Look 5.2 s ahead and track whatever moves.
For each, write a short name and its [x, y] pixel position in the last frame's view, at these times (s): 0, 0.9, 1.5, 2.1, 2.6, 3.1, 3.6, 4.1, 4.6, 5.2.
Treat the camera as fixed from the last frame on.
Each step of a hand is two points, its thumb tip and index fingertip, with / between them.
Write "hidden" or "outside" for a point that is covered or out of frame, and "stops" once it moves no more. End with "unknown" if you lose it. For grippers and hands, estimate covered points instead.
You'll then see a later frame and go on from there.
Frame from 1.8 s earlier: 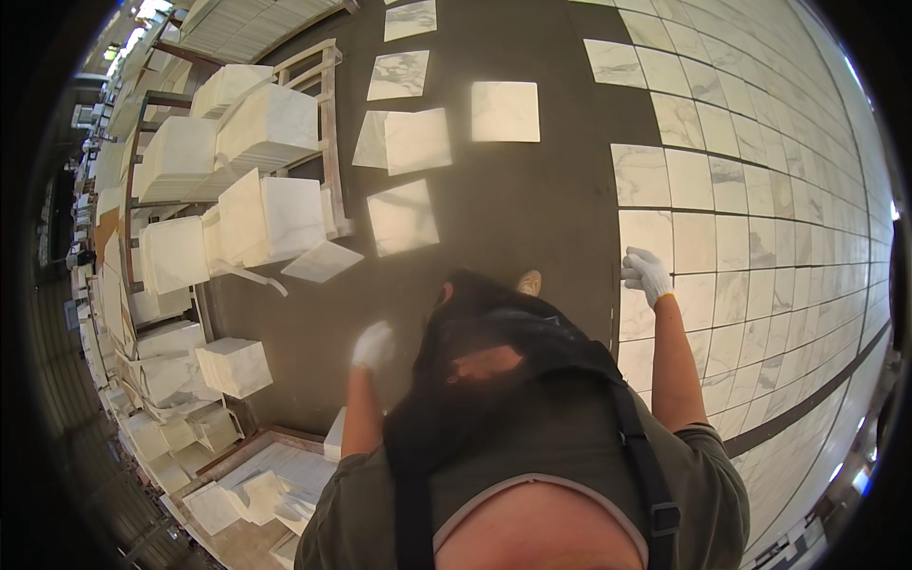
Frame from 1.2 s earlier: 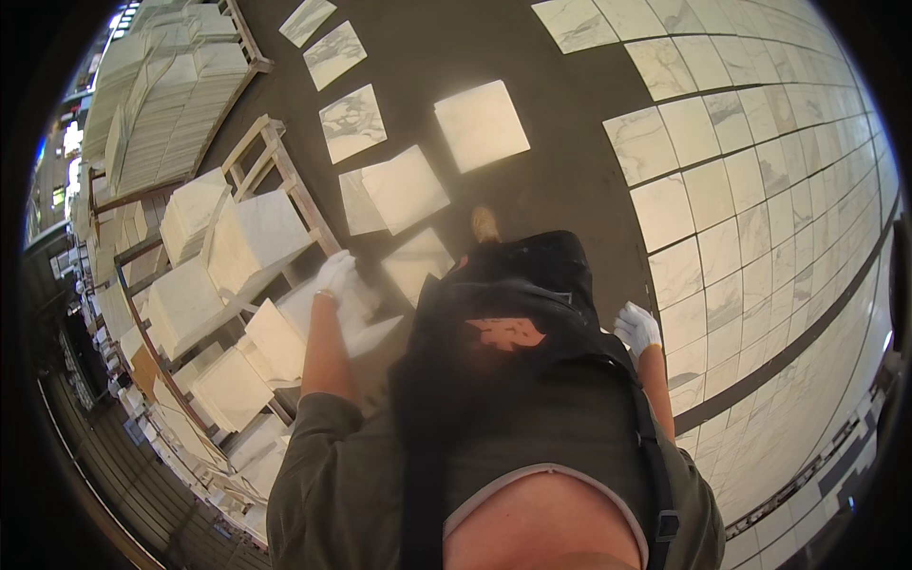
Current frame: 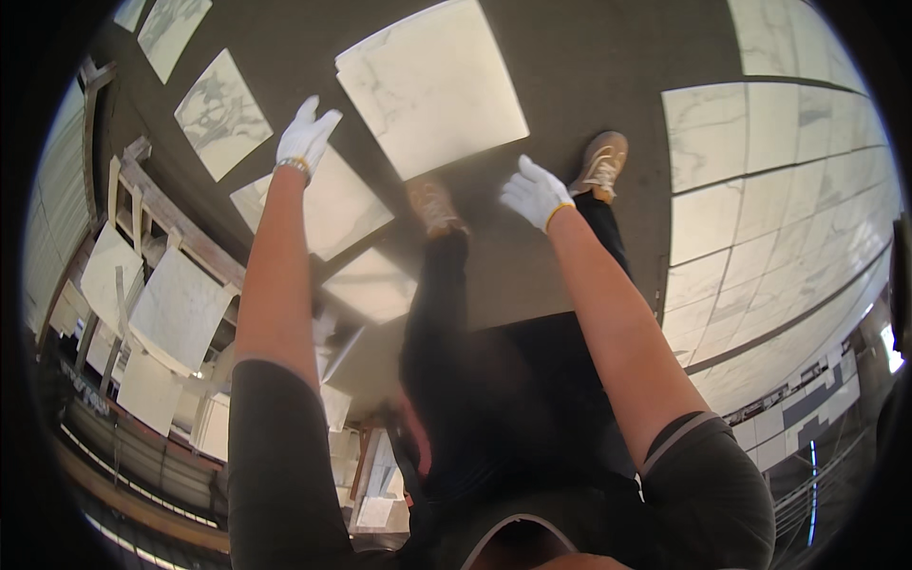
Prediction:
white marble tile with thin veins: [432, 85] [438, 102] [580, 119] [751, 88] [689, 20] [682, 15] [674, 16] [677, 17] [691, 9] [691, 9]
left hand: [333, 115]/[313, 102] [347, 72]/[344, 77] [454, 99]/[443, 105] [710, 17]/[675, 12] outside outside outside outside outside outside
right hand: [541, 162]/[536, 158] [515, 140]/[511, 139] [616, 183]/[594, 176] [741, 156]/[719, 141] [701, 87]/[686, 81] [699, 75]/[688, 73] [686, 74]/[678, 72] [683, 72]/[682, 76] [655, 24]/[644, 22] outside

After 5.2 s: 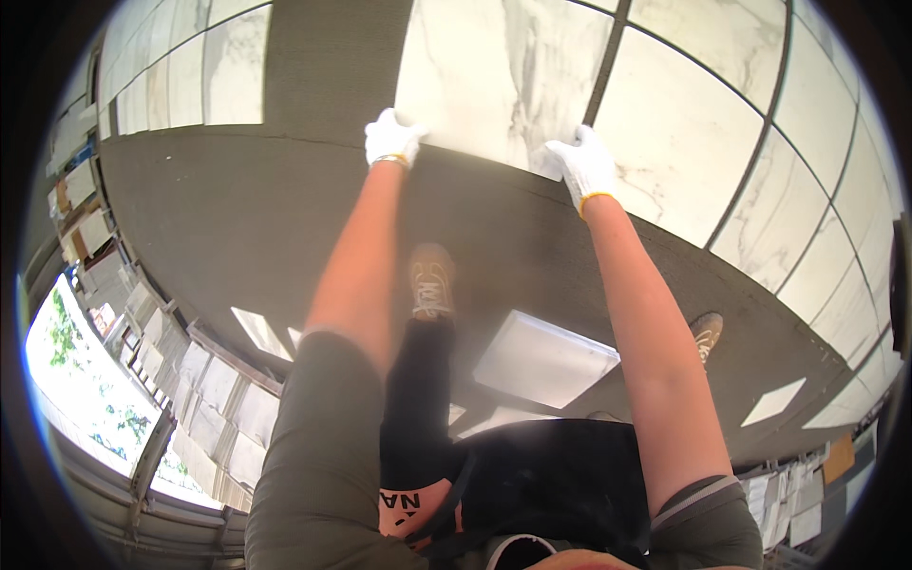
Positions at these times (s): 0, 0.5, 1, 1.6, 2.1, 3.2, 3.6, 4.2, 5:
white marble tile with faint spots: [544, 361] [544, 361] [542, 361] [550, 361] [549, 360] [590, 416] [266, 464] [201, 390] [319, 77]
left hand: [425, 127]/[387, 114] [412, 161]/[389, 153] [516, 315]/[491, 321] [523, 317]/[504, 324] [521, 315]/[497, 312] [380, 301]/[426, 271] [223, 383]/[239, 362] [156, 341]/[179, 323] [279, 79]/[286, 84]
right hand: [548, 146]/[575, 134] [594, 197]/[595, 183] [609, 349]/[608, 354] [606, 361]/[608, 361] [608, 348]/[615, 347] [775, 377]/[760, 336] [478, 555]/[512, 464] [315, 418]/[343, 375] [371, 78]/[391, 76]

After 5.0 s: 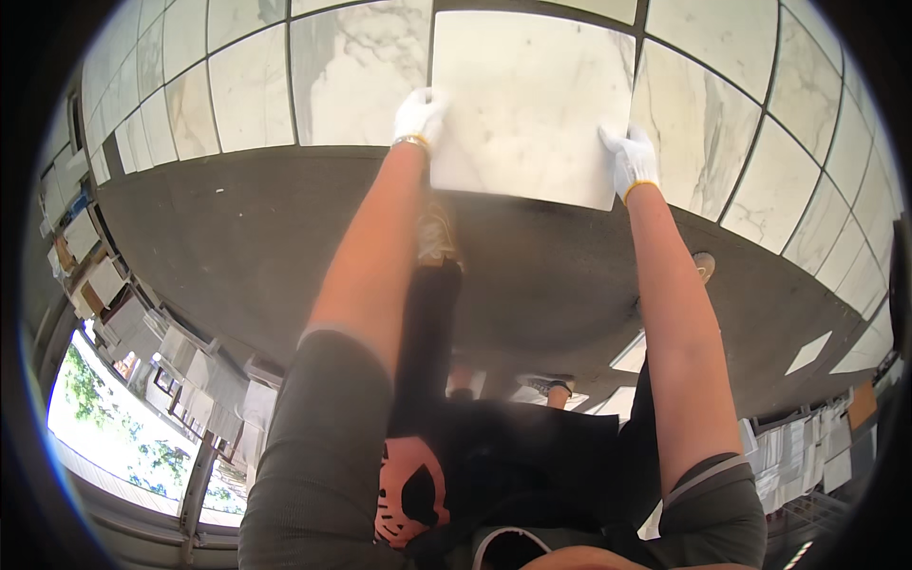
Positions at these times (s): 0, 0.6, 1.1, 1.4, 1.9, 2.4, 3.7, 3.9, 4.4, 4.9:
white marble tile with faint spots: [529, 108] [530, 94] [529, 94] [537, 77] stops
left hand: [447, 97]/[443, 101] [455, 73]/[442, 77] [457, 126]/[440, 119] [405, 284]/[403, 288] [367, 423]/[370, 428] [274, 440]/[282, 427] [245, 417]/[245, 406] [284, 427]/[285, 397] [556, 528]/[555, 501] [688, 347]/[690, 315]
right hand: [603, 128]/[606, 124] [592, 112]/[600, 107] [600, 115]/[618, 107] [624, 233]/[636, 215] [647, 394]/[648, 380] [595, 500]/[601, 484] [484, 523]/[485, 518] [482, 517]/[483, 517] [588, 506]/[589, 497] [633, 393]/[626, 380]

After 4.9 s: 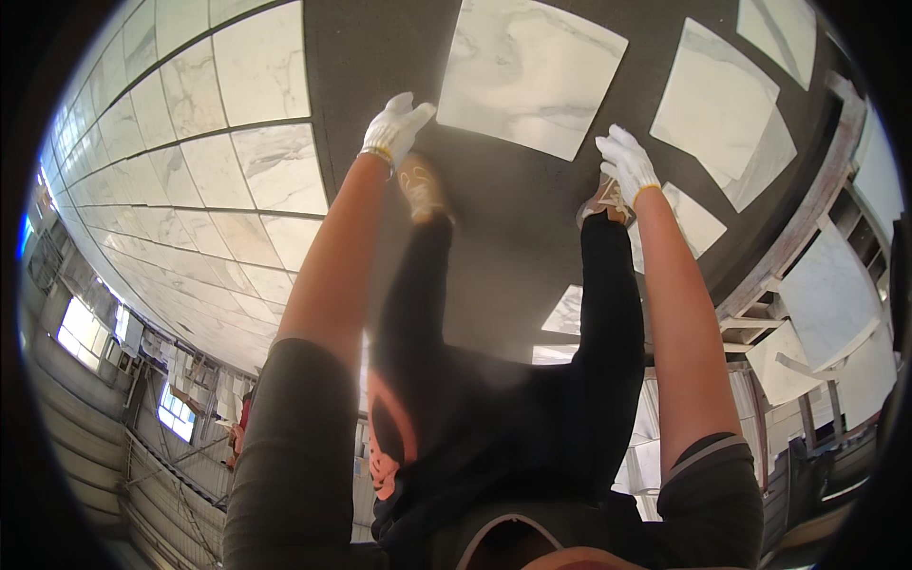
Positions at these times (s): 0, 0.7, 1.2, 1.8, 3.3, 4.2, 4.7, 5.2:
marble tile with cloudy gray swirls: [530, 74] [529, 87] [529, 89] [503, 132] [327, 126] [328, 115] [309, 186] [391, 446]
white marble tile with diagonal veins: hidden hidden hidden [490, 70] [490, 70] [492, 84] [483, 192] [539, 318]
left hand: [426, 109]/[406, 100] [469, 68]/[440, 78] [487, 90]/[453, 98] [504, 194]/[500, 188] [313, 168]/[317, 146] [322, 169]/[321, 150] [315, 243]/[326, 233] [423, 460]/[427, 450]
right hand: [604, 141]/[612, 131] [588, 114]/[597, 114] [593, 108]/[602, 115] [639, 125]/[649, 118] [593, 140]/[605, 96] [542, 58]/[547, 43] [590, 236]/[609, 221] [605, 223]/[643, 192]

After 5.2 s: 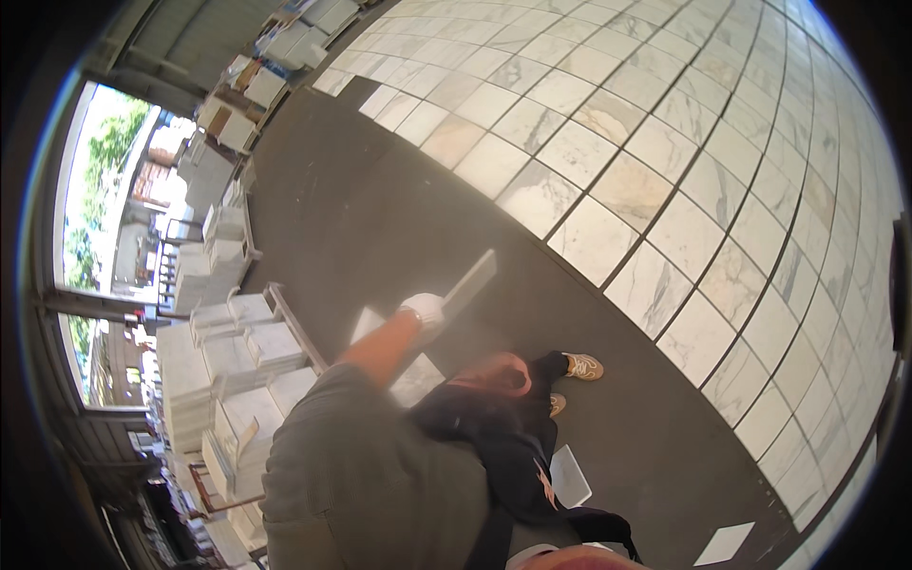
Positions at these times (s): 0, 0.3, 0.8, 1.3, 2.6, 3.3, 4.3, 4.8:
marble tile with cloudy gray swirls: [459, 292] [350, 359] [307, 375] [271, 305] [242, 172] [255, 113] [320, 72] [339, 75]
white marble tile with diagonal veins: [569, 476] [588, 455] [519, 333] [450, 219] [347, 128] [319, 89] [332, 116] [343, 123]
left hand: [437, 321]/[437, 318] [369, 374]/[369, 370] [346, 406]/[348, 410] [318, 356]/[320, 357] [255, 221]/[258, 223] [258, 144]/[261, 146] [325, 90]/[329, 90] [344, 91]/[347, 90]
right hand: [572, 487]/[576, 498] [609, 430]/[619, 439] [603, 389]/[617, 395] [480, 242]/[500, 235] [361, 132]/[371, 131] [327, 94]/[335, 93] [335, 130]/[338, 135] [340, 140]/[343, 143]

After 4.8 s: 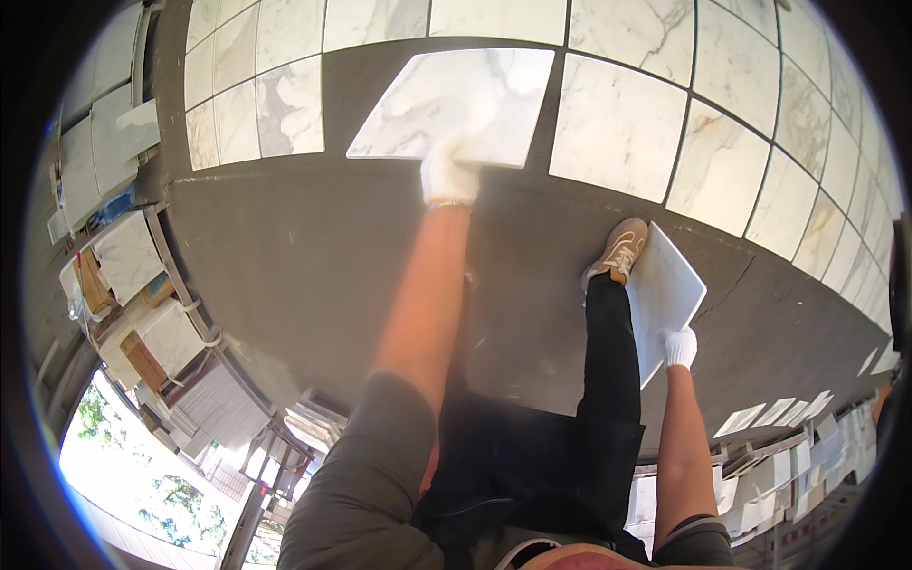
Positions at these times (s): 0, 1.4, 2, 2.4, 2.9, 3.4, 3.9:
marble tile with cloudy gray swirls: [456, 107] [487, 99] [468, 89] stops
white marble tile with diagonal veins: [661, 299] [672, 299] [671, 297] [669, 301] [680, 300] [412, 361] [338, 418]
left hand: [461, 143]/[452, 126] [506, 153]/[510, 165] [498, 181]/[491, 193] [404, 294]/[408, 304] [395, 255]/[418, 248] [283, 323]/[315, 305] [230, 388]/[279, 385]
right hand: [664, 331]/[669, 327] [673, 346]/[677, 340] [668, 342]/[674, 335] [677, 335]/[681, 325] [729, 407]/[736, 345] [562, 383]/[555, 332] [452, 407]/[478, 338]

